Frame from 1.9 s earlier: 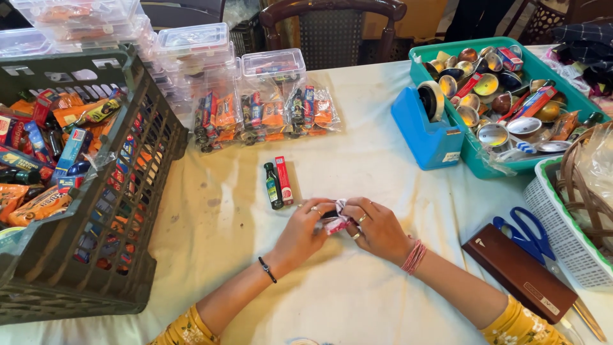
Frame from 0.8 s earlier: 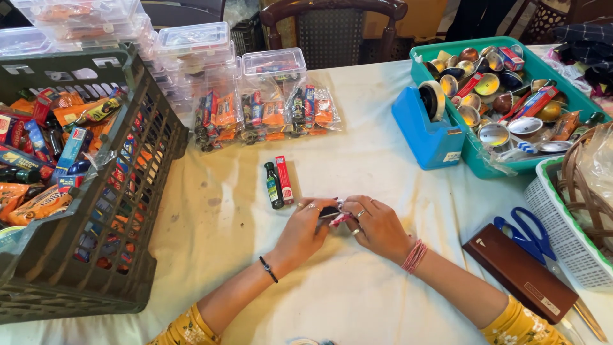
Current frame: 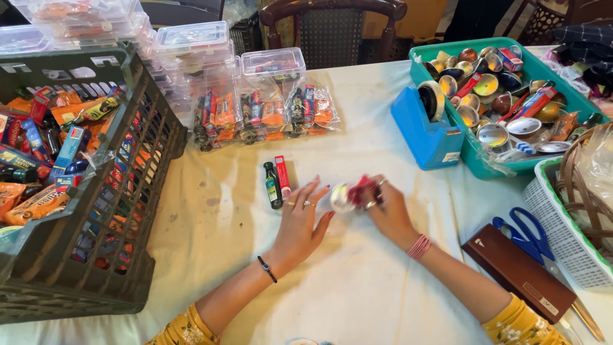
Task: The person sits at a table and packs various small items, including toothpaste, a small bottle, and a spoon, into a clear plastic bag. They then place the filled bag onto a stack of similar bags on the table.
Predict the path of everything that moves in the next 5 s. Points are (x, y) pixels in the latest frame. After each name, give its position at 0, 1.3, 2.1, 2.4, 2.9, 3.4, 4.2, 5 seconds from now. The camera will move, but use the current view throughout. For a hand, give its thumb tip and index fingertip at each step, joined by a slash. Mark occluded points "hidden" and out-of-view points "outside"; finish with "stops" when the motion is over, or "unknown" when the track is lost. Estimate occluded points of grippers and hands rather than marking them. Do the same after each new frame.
small red and blue toothpaste box: (283, 178) (320, 186) (337, 205) (339, 207) (337, 208) (331, 205) (322, 209) (326, 206)
red and white patterned cloth: (361, 194) (395, 158) (345, 188) (359, 181) (355, 184) (345, 194) (334, 209) (343, 197)
small oval silver dish: (341, 197) hidden (403, 167) stops
left hand: (330, 215)/(328, 190) (319, 213)/(312, 182) (328, 227)/(323, 180) (328, 229)/(323, 181) (327, 227)/(321, 180) (325, 215)/(317, 181) (312, 201)/(320, 197) (317, 207)/(319, 199)
right hand: (362, 192)/(362, 190) (407, 179)/(394, 153) (368, 217)/(342, 196) (368, 202)/(353, 190) (365, 206)/(351, 197) (353, 214)/(340, 196) (349, 231)/(330, 202) (359, 216)/(339, 194)

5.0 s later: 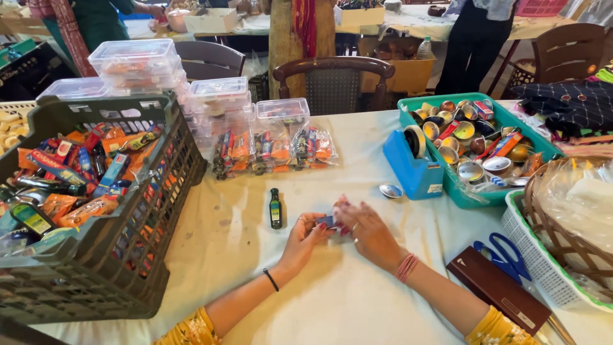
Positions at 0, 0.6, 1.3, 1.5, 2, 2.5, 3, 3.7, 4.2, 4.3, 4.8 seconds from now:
small red and blue toothpaste box: (327, 221) (325, 221) (333, 219) (335, 219) (335, 219) (357, 235) (354, 243) (338, 234) (338, 235) (336, 237) (333, 225)
red and white patterned cloth: (342, 215) (336, 225) (371, 198) (377, 196) (367, 209) (364, 210) (354, 209) (333, 235) (329, 228) (326, 227) (327, 222)
left hand: (319, 225)/(321, 219) (319, 224)/(321, 219) (306, 215)/(307, 214) (307, 219)/(307, 215) (316, 225)/(310, 221) (348, 258)/(343, 239) (356, 274)/(348, 243) (346, 258)/(323, 207) (347, 256)/(323, 210) (341, 251)/(321, 211) (343, 253)/(315, 207)
right hand: (355, 232)/(338, 211) (348, 238)/(333, 214) (381, 207)/(376, 199) (391, 199)/(381, 195) (380, 207)/(366, 198) (374, 207)/(360, 210) (357, 216)/(346, 221) (341, 243)/(329, 236) (345, 235)/(349, 221) (347, 233)/(344, 224) (351, 229)/(347, 225)

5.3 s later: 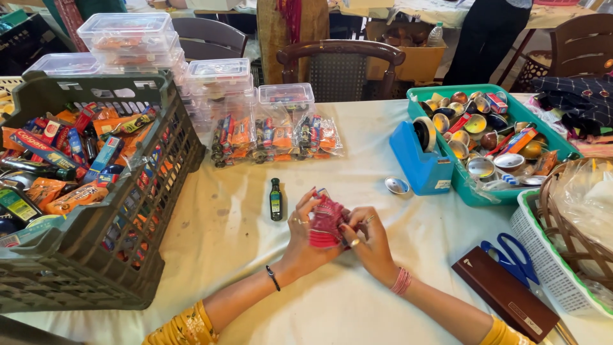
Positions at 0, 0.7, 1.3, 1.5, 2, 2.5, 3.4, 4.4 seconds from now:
small red and blue toothpaste box: (330, 220) (337, 221) (350, 242) (331, 217) (332, 213) (336, 228) (330, 194) (321, 196)
red and white patterned cloth: (327, 222) (356, 210) (345, 228) (338, 236) (337, 232) (331, 223) (337, 210) (336, 208)
left hand: (348, 243)/(316, 200) (348, 252)/(327, 208) (352, 265)/(338, 222) (350, 254)/(320, 203) (348, 251)/(307, 189) (344, 252)/(317, 192) (340, 230)/(324, 182) (341, 229)/(309, 178)
right hand: (344, 230)/(349, 227) (364, 218)/(362, 207) (347, 223)/(345, 206) (339, 227)/(330, 224) (343, 223)/(331, 221) (349, 220)/(329, 219) (345, 205)/(332, 207) (343, 201)/(326, 205)

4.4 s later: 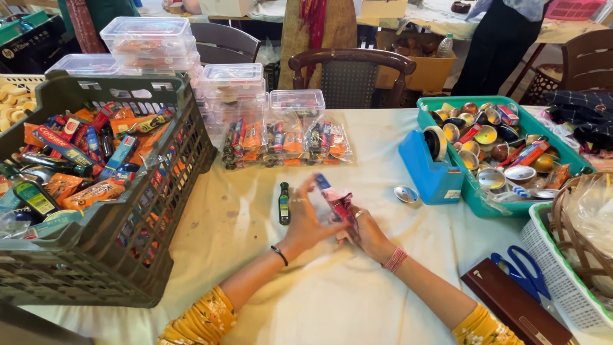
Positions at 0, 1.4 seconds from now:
left hand: (349, 232)/(319, 181) (341, 213)/(305, 175)
right hand: (351, 204)/(334, 208) (359, 196)/(355, 193)

